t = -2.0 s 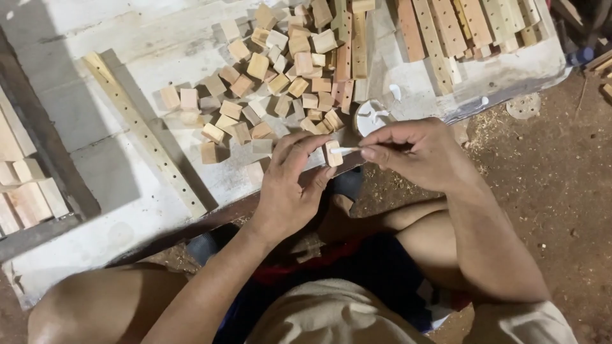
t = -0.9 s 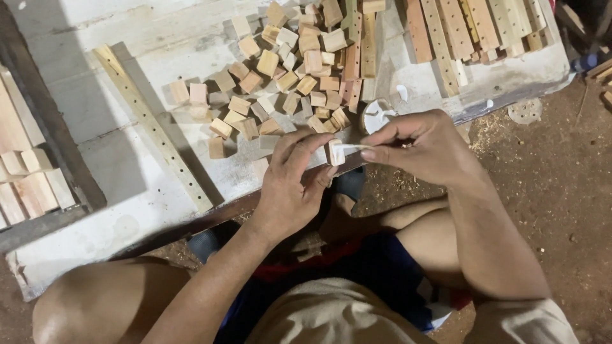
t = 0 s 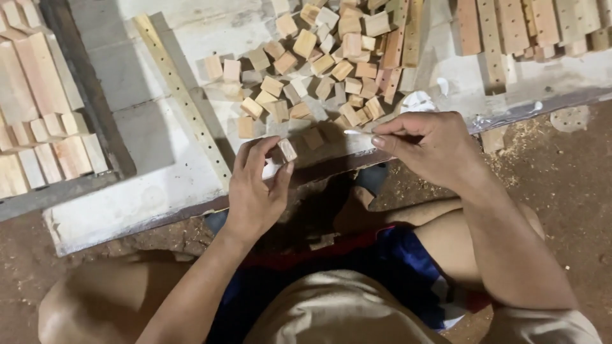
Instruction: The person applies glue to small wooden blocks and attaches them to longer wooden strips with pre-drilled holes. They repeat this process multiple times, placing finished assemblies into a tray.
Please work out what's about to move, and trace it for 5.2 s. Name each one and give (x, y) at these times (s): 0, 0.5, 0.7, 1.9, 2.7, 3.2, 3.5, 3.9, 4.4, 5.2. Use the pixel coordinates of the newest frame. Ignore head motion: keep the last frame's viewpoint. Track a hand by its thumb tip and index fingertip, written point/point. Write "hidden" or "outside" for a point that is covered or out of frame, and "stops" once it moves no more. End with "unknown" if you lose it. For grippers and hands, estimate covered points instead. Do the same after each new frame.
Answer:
small pale wooden block: (287, 149) (266, 155) (266, 156) hidden hidden hidden hidden (260, 152) stops
small pale wooden block: (314, 140) (314, 140) (314, 140) (338, 170) (324, 177) (324, 180) (325, 179) (335, 160) (345, 155) (248, 166)
thin glue applicator stick: (363, 134) (397, 112) (428, 113) (360, 167) (352, 179) (346, 186) (348, 175) (439, 117) (436, 129) (436, 129)
left hand: (288, 164)/(278, 137) (267, 168)/(255, 147) (268, 168)/(252, 147) (338, 186)/(330, 152) (326, 190)/(319, 159) (324, 191)/(319, 160) (325, 191)/(320, 161) (334, 174)/(327, 146) (349, 171)/(341, 138) (249, 180)/(238, 156)
right hand: (382, 146)/(375, 143) (414, 121)/(412, 116) (443, 118)/(442, 115) (377, 174)/(367, 168) (366, 188)/(362, 180) (360, 192)/(357, 187) (357, 181)/(358, 174) (444, 127)/(442, 119) (439, 120)/(455, 100) (316, 173)/(300, 156)

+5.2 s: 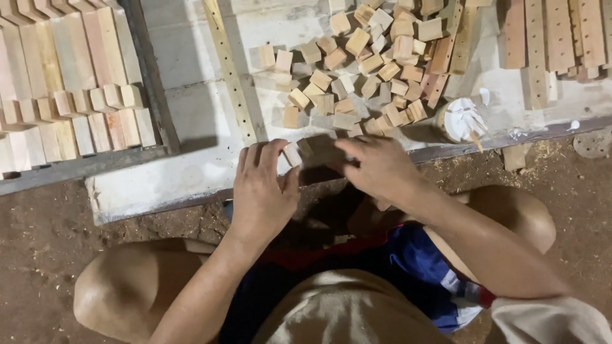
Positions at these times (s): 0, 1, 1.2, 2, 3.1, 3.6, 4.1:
small pale wooden block: (292, 154) hidden hidden (307, 136) (307, 136) (307, 136) (355, 135)
long orange wooden strip with holes: hidden hidden hidden outside (311, 68) (223, 138) (304, 174)
left hand: (293, 167)/(286, 142) (284, 168)/(280, 134) (308, 148)/(308, 119) (587, 94)/(586, 58) (318, 78)/(301, 73) (217, 141)/(219, 137) (309, 172)/(305, 155)
right hand: (351, 169)/(337, 151) (334, 163)/(323, 149) (344, 146)/(341, 140) (595, 74)/(594, 62) (398, 167)/(406, 148) (321, 161)/(320, 135) (347, 158)/(372, 134)

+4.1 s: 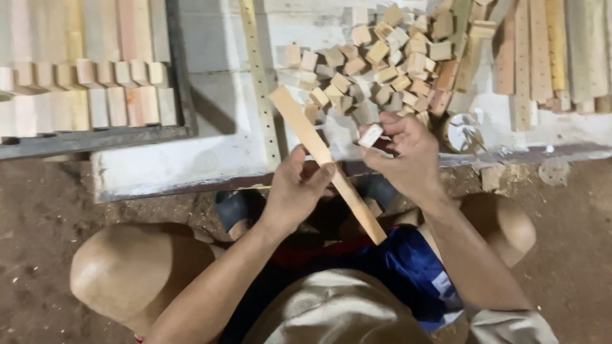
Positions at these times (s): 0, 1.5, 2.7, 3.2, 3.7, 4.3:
small pale wooden block: (370, 136) (416, 179) (383, 190) (379, 186) stops
long orange wooden strip with holes: (327, 164) (386, 196) (384, 192) stops
left hand: (335, 162)/(327, 148) (394, 194)/(389, 181) (392, 200)/(383, 175) (386, 195)/(378, 175) (393, 192)/(378, 159) (392, 194)/(379, 166)
right hand: (363, 156)/(387, 136) (408, 192)/(418, 188) (391, 195)/(395, 196) (379, 192)/(387, 192) (383, 191)/(387, 188) (385, 191)/(386, 191)

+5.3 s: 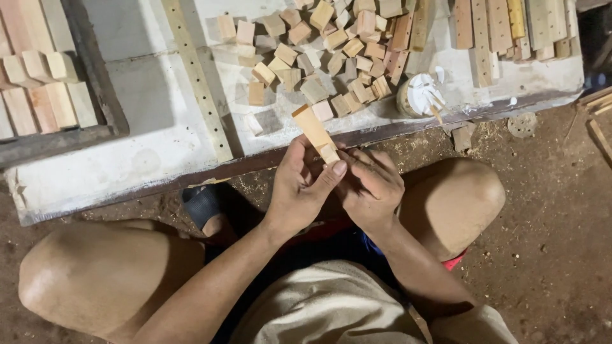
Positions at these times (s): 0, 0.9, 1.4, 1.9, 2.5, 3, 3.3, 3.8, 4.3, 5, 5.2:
small pale wooden block: (253, 124) (253, 124) (253, 124) (253, 124) (253, 124) (321, 125) (340, 161) (333, 174) (323, 172) (320, 174) (325, 172)
small pale wooden block: (329, 154) (301, 138) (298, 261) (333, 224) (327, 246) (357, 228) (373, 234) hidden hidden hidden hidden
long orange wooden strip with holes: (334, 161) (314, 148) (329, 201) (312, 172) (285, 198) (311, 189) (334, 190) (336, 181) stops
left hand: (340, 164)/(329, 135) (315, 141)/(299, 118) (334, 219)/(336, 198) (327, 201)/(320, 195) (265, 155)/(269, 161) (281, 155)/(284, 154) (318, 178)/(317, 156) (343, 189)/(325, 161) (334, 181)/(320, 160) (329, 182)/(319, 155) (335, 187)/(319, 153)
right hand: (337, 161)/(340, 156) (320, 171)/(335, 145) (339, 201)/(318, 199) (309, 157)/(311, 168) (275, 145)/(266, 121) (316, 153)/(330, 114) (335, 180)/(339, 144) (340, 181)/(348, 172) (338, 179)/(343, 180) (335, 179)/(336, 178) (340, 183)/(344, 175)

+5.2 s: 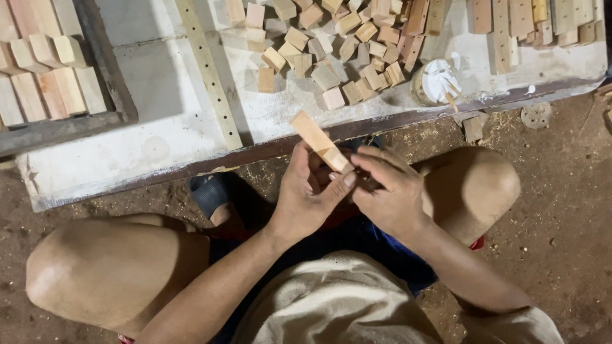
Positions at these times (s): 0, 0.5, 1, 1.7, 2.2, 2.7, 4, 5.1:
small pale wooden block: (337, 160) (330, 160) (329, 158) (335, 156) (330, 156) (325, 151) (151, 129) outside
long orange wooden strip with holes: (344, 168) (338, 168) (337, 167) (342, 164) (339, 165) (335, 161) (218, 162) outside
left hand: (348, 175)/(331, 140) (345, 168)/(328, 139) (343, 166)/(329, 139) (346, 173)/(333, 128) (344, 166)/(333, 136) (342, 160)/(330, 134) (164, 158)/(165, 123) outside
right hand: (352, 171)/(356, 164) (345, 168)/(347, 174) (345, 165)/(346, 174) (356, 166)/(352, 160) (343, 164)/(343, 164) (341, 161)/(340, 156) (262, 166)/(258, 141) outside

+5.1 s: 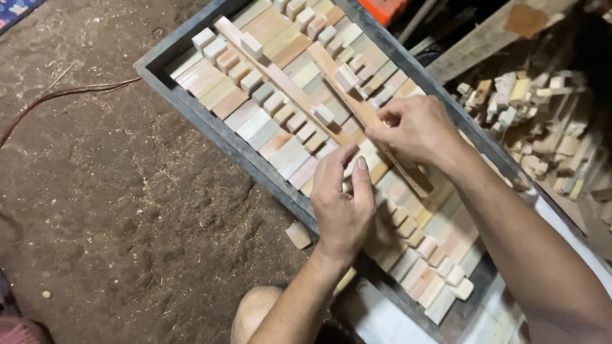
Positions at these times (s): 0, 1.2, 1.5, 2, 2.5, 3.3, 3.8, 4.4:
small pale wooden block: (346, 78) (279, 45) (279, 47) (275, 42) (271, 39) hidden hidden hidden
long orange wooden strip with holes: (369, 119) (305, 81) (306, 84) (307, 80) (303, 79) hidden hidden hidden
left hand: (360, 161)/(357, 144) (298, 149)/(285, 130) (297, 146)/(286, 129) (304, 147)/(290, 130) (314, 149)/(300, 130) outside outside outside
right hand: (366, 136)/(375, 124) (317, 84)/(315, 85) (336, 83)/(328, 82) (368, 155)/(361, 126) (369, 152)/(357, 121) outside/(591, 341) outside outside

